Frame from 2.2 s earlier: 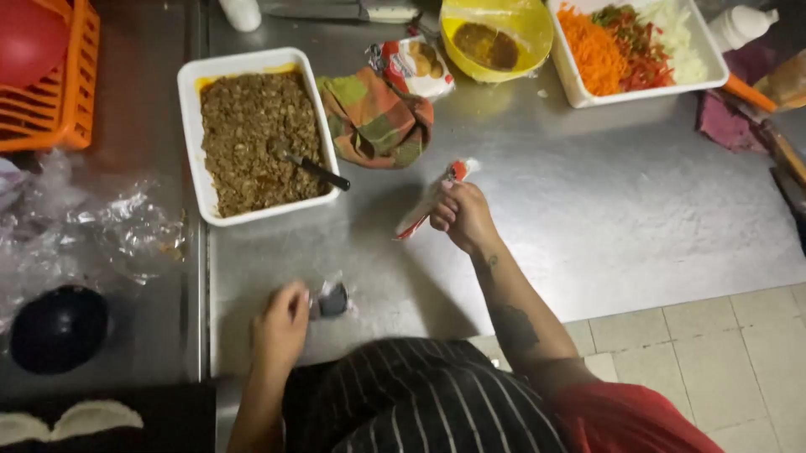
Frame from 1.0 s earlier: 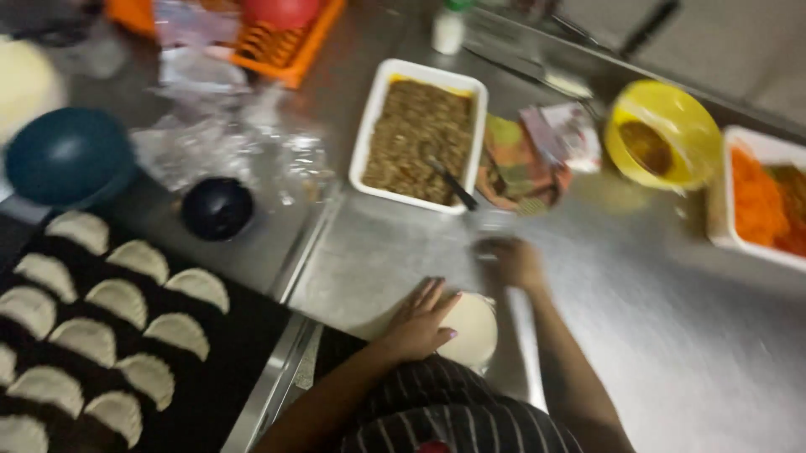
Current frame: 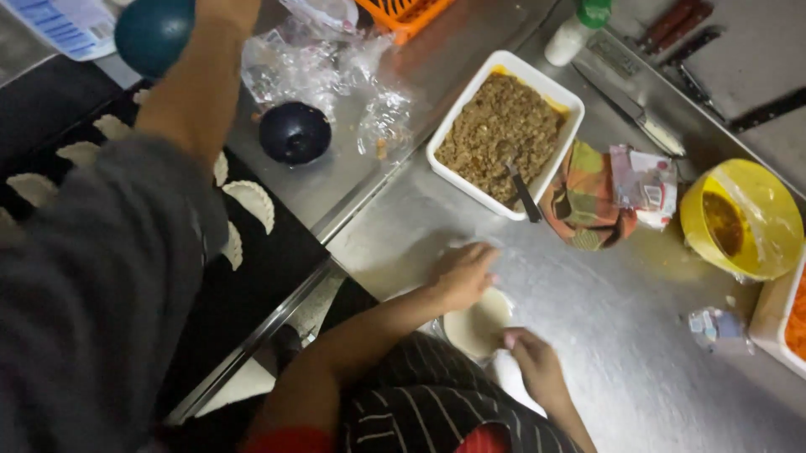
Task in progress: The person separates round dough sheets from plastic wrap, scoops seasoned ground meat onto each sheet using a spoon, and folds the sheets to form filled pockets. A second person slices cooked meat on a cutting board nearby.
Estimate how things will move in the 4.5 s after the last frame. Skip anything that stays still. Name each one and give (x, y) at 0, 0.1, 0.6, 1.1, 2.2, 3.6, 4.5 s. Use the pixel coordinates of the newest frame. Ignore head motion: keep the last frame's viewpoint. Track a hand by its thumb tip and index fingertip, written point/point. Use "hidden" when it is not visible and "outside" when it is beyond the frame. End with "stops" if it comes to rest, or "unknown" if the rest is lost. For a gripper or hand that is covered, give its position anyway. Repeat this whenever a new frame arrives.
stack of round dough sheets with plastic separators: (477, 322) (480, 326) (492, 308) (511, 301) (531, 299) (594, 299) (634, 319)
left hand: (493, 278)/(495, 257) (499, 315)/(513, 285) (498, 319)/(511, 291) (494, 316)/(503, 286) (508, 346)/(521, 290) (443, 225)/(443, 227) (488, 255)/(496, 253)
right hand: (513, 335)/(507, 339) (512, 349)/(504, 350) (487, 335)/(482, 347) (514, 330)/(504, 339) (522, 307)/(518, 314) (576, 311)/(590, 303) (564, 310)/(564, 288)

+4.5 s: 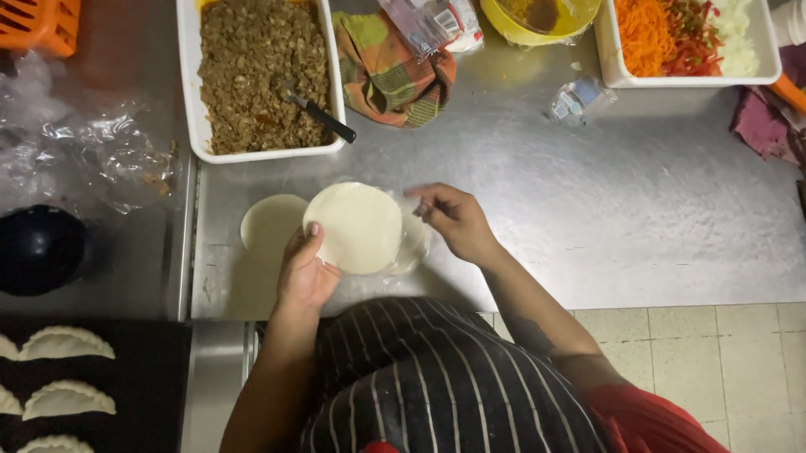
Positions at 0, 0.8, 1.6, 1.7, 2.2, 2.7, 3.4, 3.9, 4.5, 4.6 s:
stack of round dough sheets with plastic separators: (403, 239) (403, 239) (403, 239) (403, 239) (403, 239) (403, 239) (396, 239) (396, 238) (386, 246) (387, 247)
round dough sheet: (353, 228) (359, 234) (367, 265) (345, 253) (292, 234) stops
bunch of clear plastic separator films: (426, 211) (456, 256) (439, 308) (437, 292) hidden hidden (440, 290) (416, 288) (429, 291) (431, 292)
left hand: (321, 217)/(330, 207) (312, 216)/(328, 207) (339, 247)/(357, 259) (308, 235)/(324, 238) (257, 237)/(249, 225) (330, 241)/(327, 224) (381, 243)/(371, 214) (380, 237)/(382, 230) (353, 222)/(347, 226) (338, 219)/(334, 223)
right hand: (422, 212)/(409, 193) (439, 188)/(424, 209) (376, 263)/(368, 269) (402, 242)/(385, 236) (457, 213)/(458, 201) (440, 229)/(437, 229) (402, 237)/(411, 255) (396, 241)/(403, 264) (403, 237)/(413, 260) (409, 237)/(419, 258)

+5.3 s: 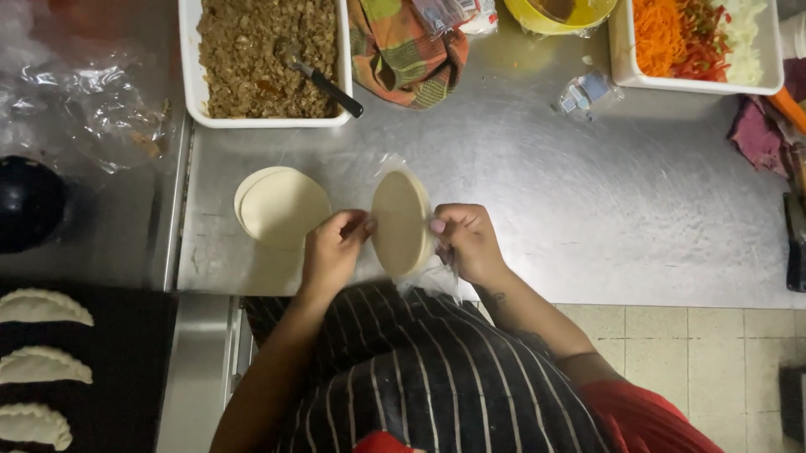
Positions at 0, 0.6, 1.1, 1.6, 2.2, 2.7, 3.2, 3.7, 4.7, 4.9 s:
stack of round dough sheets with plastic separators: (401, 223) (415, 231) (421, 242) (408, 228) (437, 200) (428, 208) (391, 237) (381, 243) (343, 240) (355, 237)
round dough sheet: hidden hidden hidden hidden hidden hidden (356, 228) (322, 216) (276, 204) (276, 204)
bunch of clear plastic separator films: (443, 277) (449, 281) (448, 289) (436, 284) (448, 279) (433, 292) (427, 291) (426, 291) (426, 279) (415, 300)
left hand: (374, 223)/(367, 215) (356, 222)/(355, 221) (360, 230)/(350, 220) (377, 228)/(375, 225) (360, 230)/(370, 223) (386, 230)/(395, 201) (338, 210)/(342, 208) (300, 201)/(297, 204) (305, 207)/(308, 198) (304, 197)/(317, 195)
right hand: (429, 224)/(443, 246) (434, 232)/(447, 254) (426, 239)/(441, 262) (414, 224)/(419, 245) (428, 227)/(428, 243) (398, 243)/(413, 265) (396, 248)/(413, 267) (407, 250)/(417, 269) (409, 270)/(393, 262) (382, 275)/(393, 300)

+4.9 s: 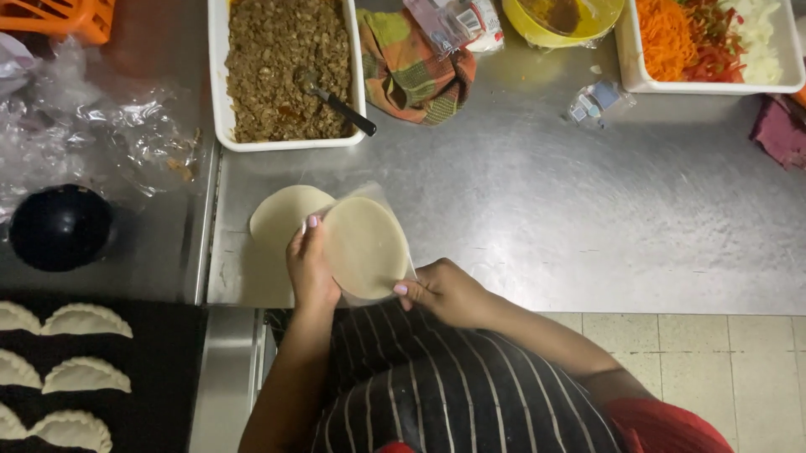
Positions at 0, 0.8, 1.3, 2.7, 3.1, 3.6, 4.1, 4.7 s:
stack of round dough sheets with plastic separators: (365, 248) (377, 256) (392, 225) (394, 273) (381, 258) (402, 268) (383, 259) (420, 235)
round dough sheet: hidden hidden hidden (383, 263) (333, 239) (295, 221) stops
bunch of clear plastic separator films: (428, 310) (430, 309) (414, 269) (411, 301) (437, 298) (439, 305) (434, 298) (446, 276)
left hand: (320, 214)/(332, 211) (338, 235)/(329, 240) (423, 320)/(425, 316) (369, 244)/(370, 254) (308, 212)/(304, 223) (382, 246)/(387, 250) (366, 246)/(360, 245) (370, 287)/(367, 283)
right hand: (395, 286)/(406, 310) (404, 284)/(414, 312) (407, 237)/(411, 261) (390, 287)/(416, 308) (409, 281)/(427, 303) (416, 290)/(438, 313) (409, 271)/(436, 290) (434, 245)/(429, 264)

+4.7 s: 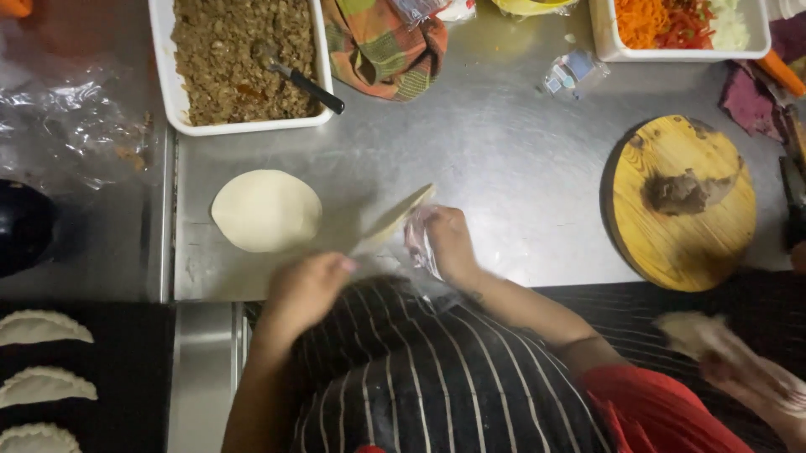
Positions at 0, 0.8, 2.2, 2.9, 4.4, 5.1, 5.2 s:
stack of round dough sheets with plastic separators: (397, 216) (400, 225) (371, 271) (316, 257) (390, 268) (382, 280) (378, 277)
bunch of clear plastic separator films: (426, 258) (401, 283) (409, 316) (424, 229) (436, 300) (432, 307) (428, 310)
left hand: (348, 274)/(346, 269) (382, 238)/(388, 240) (359, 232)/(364, 218) (276, 227)/(272, 209) (372, 268)/(373, 248) (357, 271)/(354, 276) (342, 265)/(340, 264)
right hand: (412, 226)/(408, 246) (385, 255)/(410, 278) (417, 301)/(398, 315) (412, 197)/(400, 214) (405, 273)/(391, 289) (404, 282)/(381, 288) (399, 283)/(382, 289)

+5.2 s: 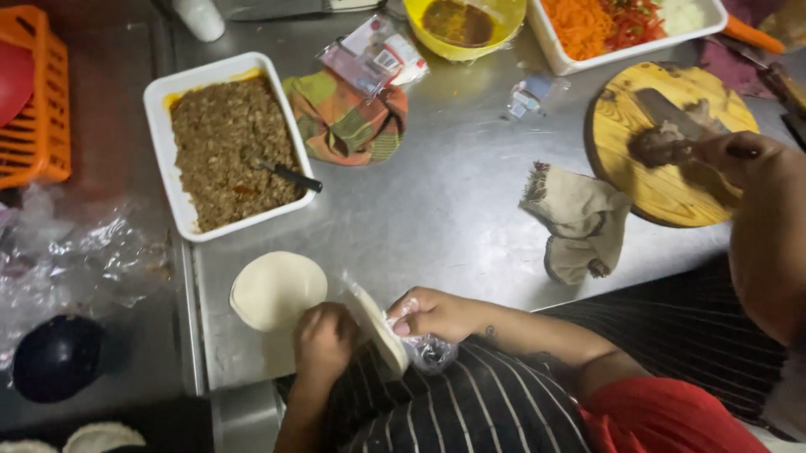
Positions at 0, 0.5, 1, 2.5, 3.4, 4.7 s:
stack of round dough sheets with plastic separators: (375, 327) (377, 304) (379, 295) (370, 276) (367, 294) (376, 271)
bunch of clear plastic separator films: (428, 350) (424, 331) (420, 325) (396, 334) (416, 324) (403, 318)
left hand: (348, 320)/(346, 320) (337, 278)/(330, 262) (337, 278)/(333, 273) (349, 288)/(372, 272) (340, 288)/(342, 278) (356, 291)/(372, 279)
right hand: (396, 329)/(381, 338) (394, 310)/(386, 323) (391, 300)/(378, 309) (359, 294)/(363, 309) (388, 289)/(394, 296) (370, 291)/(373, 301)

